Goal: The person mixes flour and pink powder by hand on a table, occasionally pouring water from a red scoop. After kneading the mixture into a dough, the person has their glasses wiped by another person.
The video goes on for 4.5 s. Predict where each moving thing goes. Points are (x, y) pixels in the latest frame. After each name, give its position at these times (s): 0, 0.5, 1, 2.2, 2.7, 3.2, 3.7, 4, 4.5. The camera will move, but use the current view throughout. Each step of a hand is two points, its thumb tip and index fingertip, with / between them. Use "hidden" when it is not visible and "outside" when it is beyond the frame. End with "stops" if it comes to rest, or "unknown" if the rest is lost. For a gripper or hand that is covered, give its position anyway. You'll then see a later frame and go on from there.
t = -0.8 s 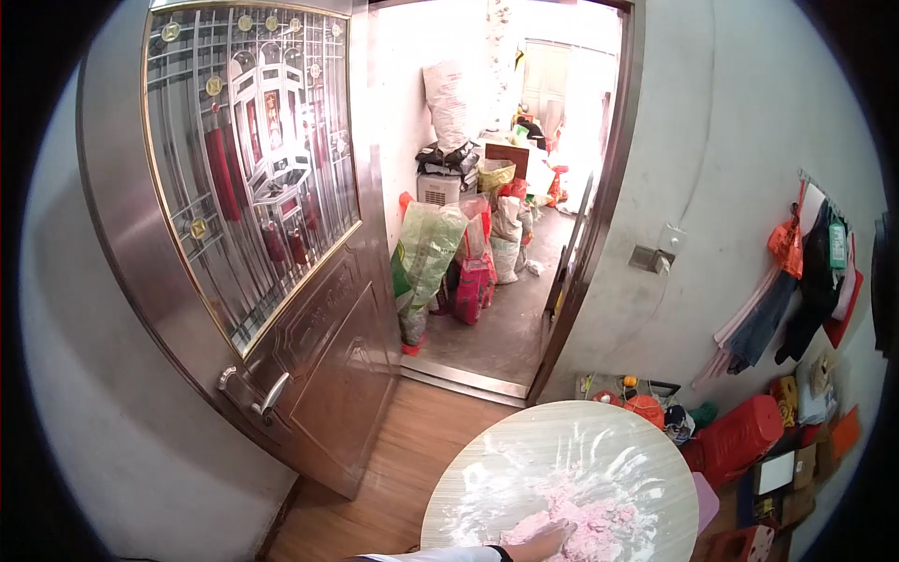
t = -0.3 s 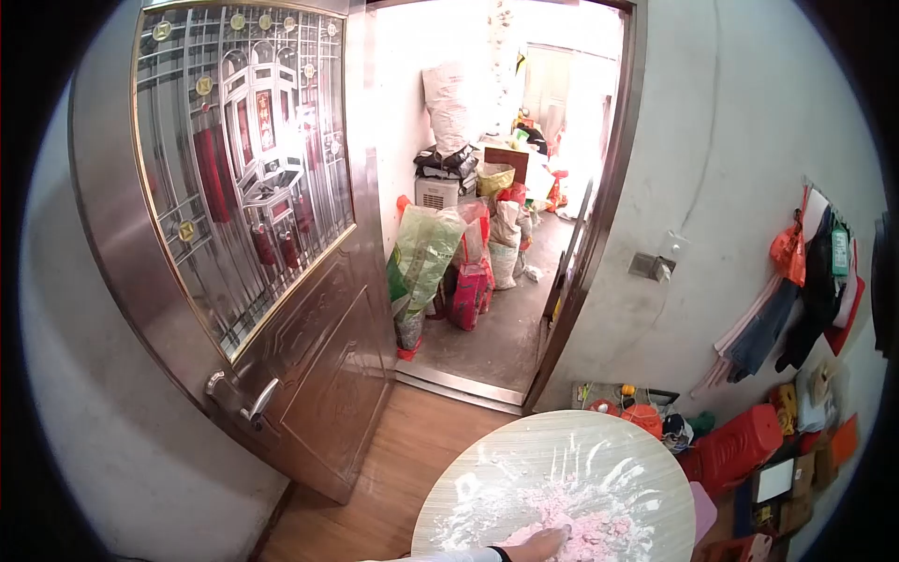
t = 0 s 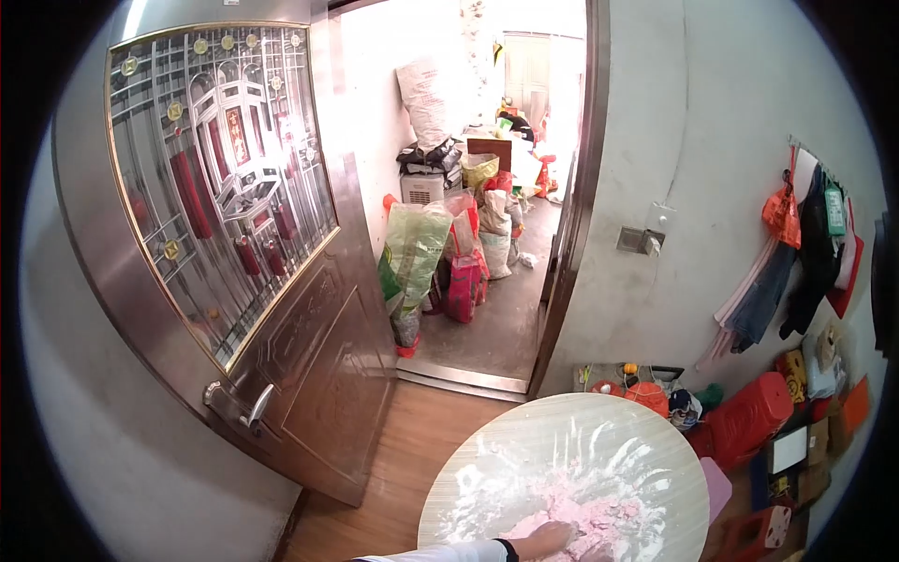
pink flour dough mixture: (584, 523) (582, 522) (580, 523) (568, 553) (568, 551) (568, 544) (564, 540) (563, 549) (557, 551)
left hand: (573, 536)/(572, 535) (573, 541)/(571, 537) (565, 553)/(572, 543) outside outside outside/(553, 554) outside/(551, 557) outside outside
right hand: (593, 545)/(600, 546) (597, 543)/(596, 550) (576, 545)/(585, 540) (639, 532)/(632, 535) (649, 531)/(644, 532) (612, 550)/(605, 556) (635, 517)/(623, 518) (630, 514)/(625, 521) (626, 528)/(619, 529)

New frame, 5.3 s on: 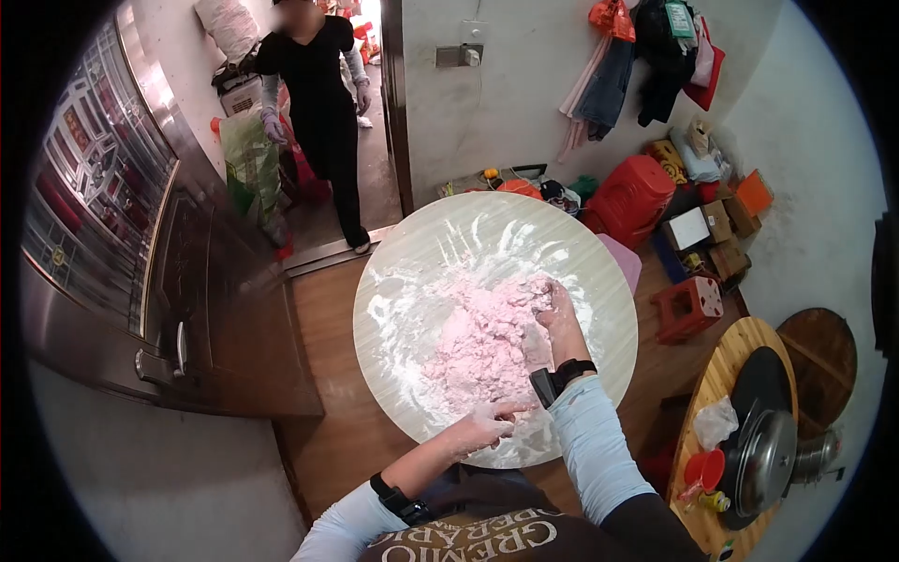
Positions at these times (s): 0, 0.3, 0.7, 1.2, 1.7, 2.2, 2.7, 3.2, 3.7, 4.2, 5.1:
left hand: (508, 429)/(533, 408) (494, 407)/(518, 385) (496, 380)/(500, 364) (446, 375)/(449, 365) (443, 379)/(446, 372) (432, 363)/(436, 361) (434, 367)/(436, 362) (432, 372)/(433, 367) (506, 405)/(508, 386) (530, 428)/(539, 415) (531, 415)/(539, 397)
right hand: (546, 277)/(544, 284) (545, 279)/(542, 287) (536, 305)/(532, 308) (515, 302)/(505, 307) (516, 305)/(502, 307) (524, 339)/(527, 319) (533, 341)/(540, 314) (545, 302)/(543, 304) (537, 300)/(534, 292) (545, 296)/(540, 296) (545, 289)/(536, 291)

